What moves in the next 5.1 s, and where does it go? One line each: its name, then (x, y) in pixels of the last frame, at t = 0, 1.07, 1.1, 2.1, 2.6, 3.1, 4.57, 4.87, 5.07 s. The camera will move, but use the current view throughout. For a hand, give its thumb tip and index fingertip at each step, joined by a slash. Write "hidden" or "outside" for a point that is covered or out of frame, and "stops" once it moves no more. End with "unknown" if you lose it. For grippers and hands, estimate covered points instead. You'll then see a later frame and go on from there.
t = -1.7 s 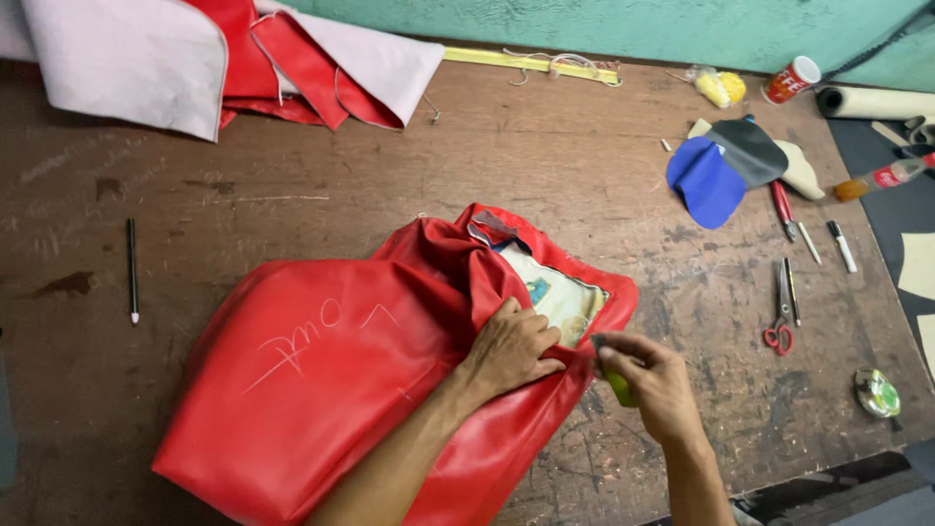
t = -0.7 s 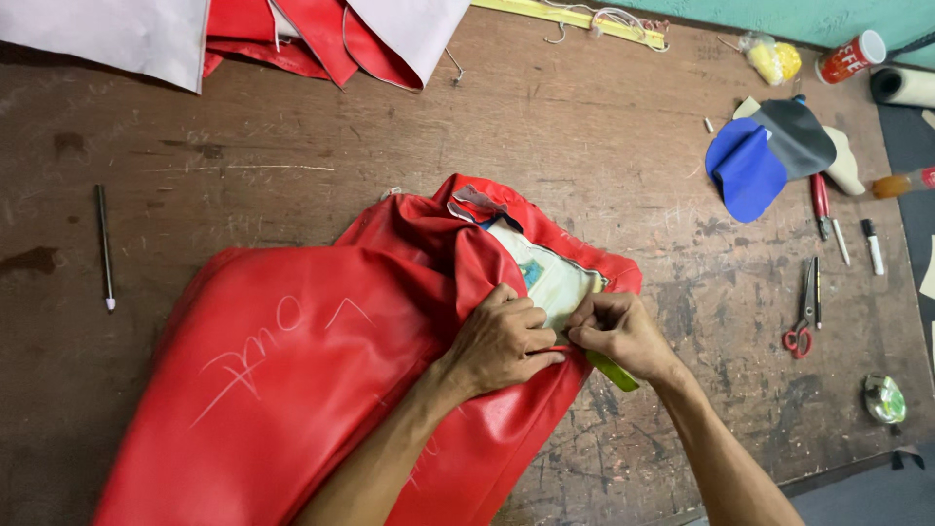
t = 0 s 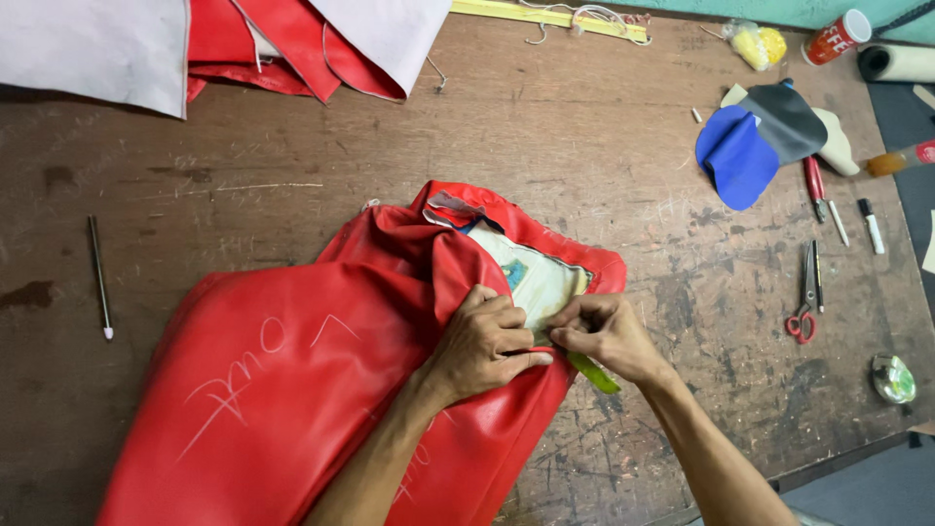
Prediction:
red vinyl seat cover: (373, 373) (379, 375) (378, 376) (358, 380) (358, 384) (358, 384) (384, 404) (385, 388) (395, 381)
small knife with yellow-green handle: (587, 367) (581, 374) (579, 377) (546, 377) (550, 389) (539, 391) (541, 471) (543, 463) (545, 458)
left hand: (545, 364)/(519, 355) (536, 355)/(530, 345) (534, 354)/(530, 344) (513, 365)/(516, 357) (500, 352)/(499, 346) (496, 352)/(495, 346) (509, 412)/(515, 402) (510, 402)/(518, 391) (514, 395)/(522, 386)
right hand: (559, 333)/(553, 327) (572, 332)/(568, 323) (569, 334)/(565, 326) (530, 334)/(528, 329) (535, 348)/(528, 343) (529, 348)/(526, 347) (550, 449)/(542, 430) (546, 430)/(541, 415) unknown

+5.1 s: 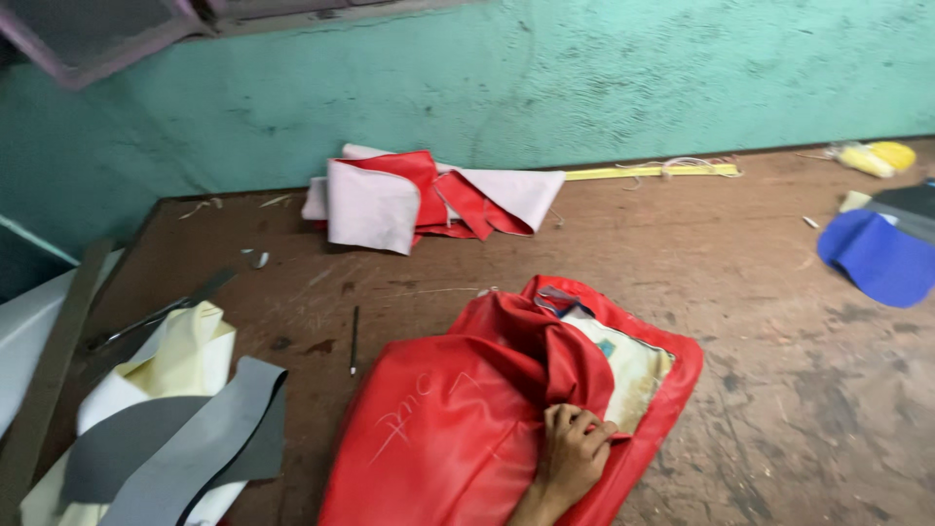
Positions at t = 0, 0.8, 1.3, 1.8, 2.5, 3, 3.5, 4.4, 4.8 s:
small knife with yellow-green handle: outside outside outside (667, 479) (666, 454) (666, 458) (661, 462) (646, 464) (640, 462)
left hand: (605, 439)/(612, 430) (600, 447)/(609, 432) (629, 449)/(622, 431) (607, 422)/(606, 418) (624, 441)/(621, 435) (619, 445)/(618, 438) (612, 442)/(611, 437) (597, 441)/(601, 434) (590, 441)/(594, 433)

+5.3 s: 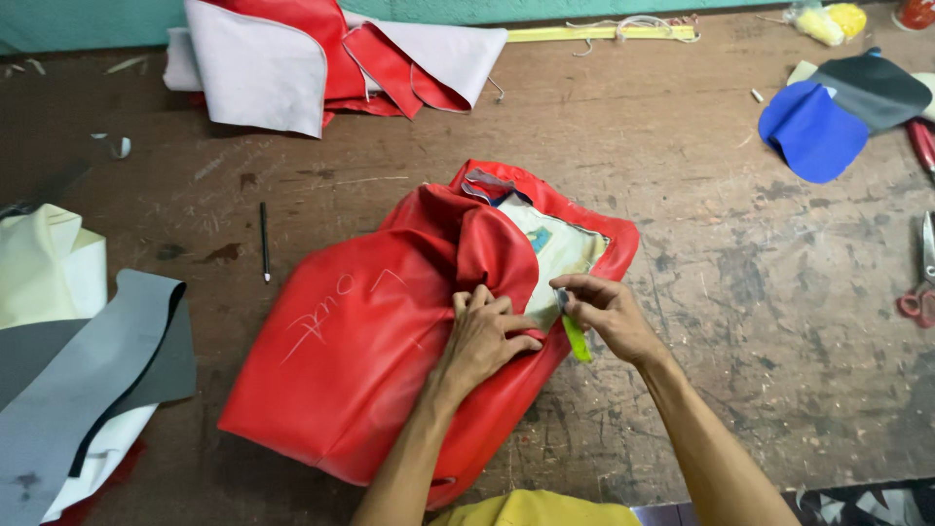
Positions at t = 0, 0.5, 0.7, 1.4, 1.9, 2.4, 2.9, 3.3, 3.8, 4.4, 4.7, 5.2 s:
small knife with yellow-green handle: (573, 330) (567, 357) (568, 360) (551, 360) (548, 366) (546, 371) (555, 376) (554, 375) (546, 377) (561, 360) (585, 361) (624, 435)
left hand: (539, 346)/(533, 330) (531, 339)/(528, 329) (532, 340)/(529, 332) (515, 344)/(514, 334) (506, 343)/(506, 335) (498, 342)/(499, 338) (492, 339)/(492, 335) (482, 335)/(482, 332) (477, 334)/(477, 332) (491, 344)/(490, 335) (459, 337)/(473, 306) (406, 355)/(370, 316)
right hand: (571, 307)/(555, 287) (559, 328)/(533, 298) (556, 333)/(529, 301) (545, 333)/(536, 312) (540, 338)/(532, 318) (540, 344)/(531, 326) (536, 346)/(526, 337) (535, 350)/(523, 343) (532, 350)/(522, 343) (544, 337)/(533, 328) (580, 333)/(568, 320) (626, 414)/(618, 396)

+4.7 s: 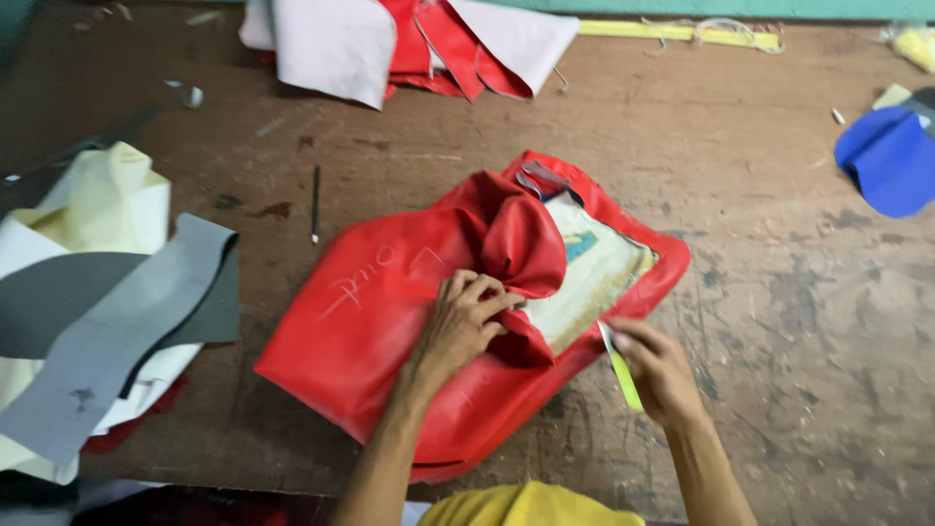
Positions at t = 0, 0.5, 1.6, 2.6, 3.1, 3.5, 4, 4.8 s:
red vinyl seat cover: (460, 310) (465, 308) (481, 294) (437, 286) (440, 286) (441, 285) (442, 286) (453, 280)
small knife with yellow-green handle: (621, 371) (645, 451) (665, 241) (558, 267) (572, 293) (571, 294) (564, 301) (638, 466)
left hand: (499, 329)/(518, 300) (443, 339)/(414, 295) (506, 317)/(509, 286) (516, 286)/(505, 273) (515, 294)/(506, 290) (508, 296)/(498, 295) (505, 297)/(492, 296) (502, 338)/(493, 307)
right hand: (620, 342)/(608, 328) (650, 430)/(643, 411) (635, 239)/(652, 210) (543, 240)/(531, 234) (554, 276)/(541, 275) (548, 280)/(534, 277) (543, 282)/(531, 277) (638, 434)/(633, 417)

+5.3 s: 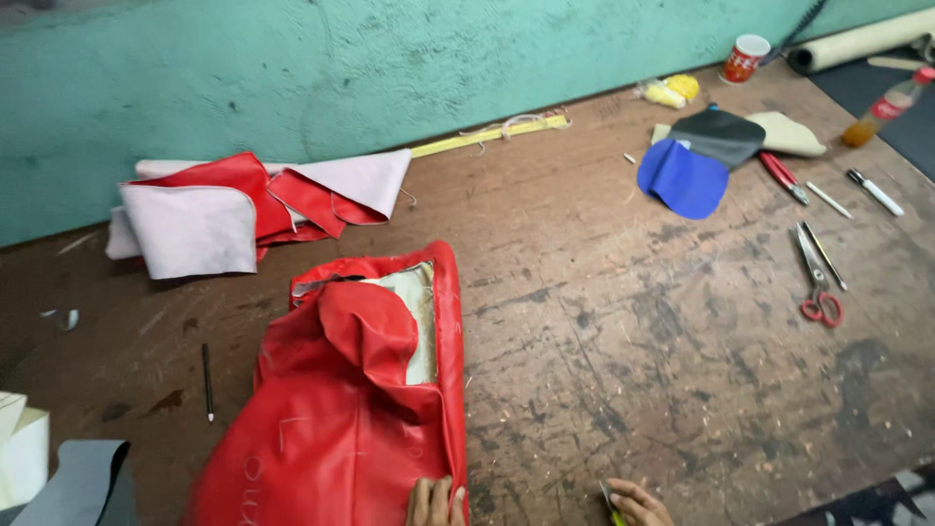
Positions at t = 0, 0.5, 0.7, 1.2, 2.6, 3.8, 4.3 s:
red vinyl seat cover: (354, 402) (449, 431) (459, 430) (435, 423) (382, 437) stops
small knife with yellow-green handle: (612, 510) (640, 461) (630, 455) (554, 411) (488, 400) stops
left hand: (464, 479)/(451, 474) (564, 462)/(547, 450) (531, 404)/(521, 384) (509, 408)/(494, 410) (454, 428)/(450, 432) (458, 450)/(458, 445) (458, 454)/(451, 454)
right hand: (601, 488)/(596, 468) (638, 437)/(628, 427) (624, 430)/(612, 421) (534, 387)/(525, 383) (465, 390)/(455, 389) (466, 394)/(454, 394) (466, 404)/(459, 403)

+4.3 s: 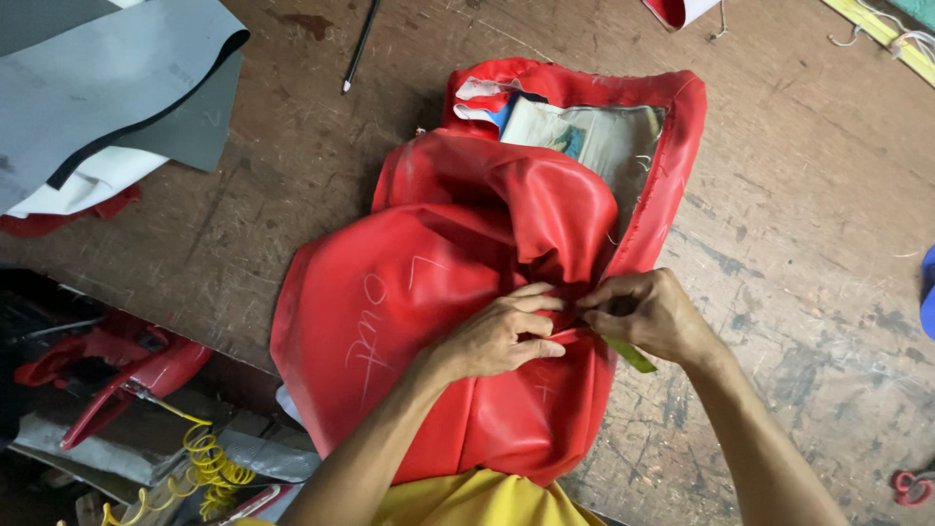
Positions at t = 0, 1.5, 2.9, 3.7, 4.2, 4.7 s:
small knife with yellow-green handle: (625, 348) (642, 347) (622, 355) (631, 361) (633, 377) (626, 379)
left hand: (555, 358)/(542, 346) (576, 347)/(558, 351) (565, 359)/(538, 366) (548, 363)/(525, 368) (542, 372)/(520, 374) (534, 377)/(513, 379)
right hand: (597, 320)/(588, 310) (600, 324)/(592, 319) (588, 328)/(574, 320) (592, 338)/(583, 326) (593, 355)/(585, 346) (587, 357)/(579, 348)

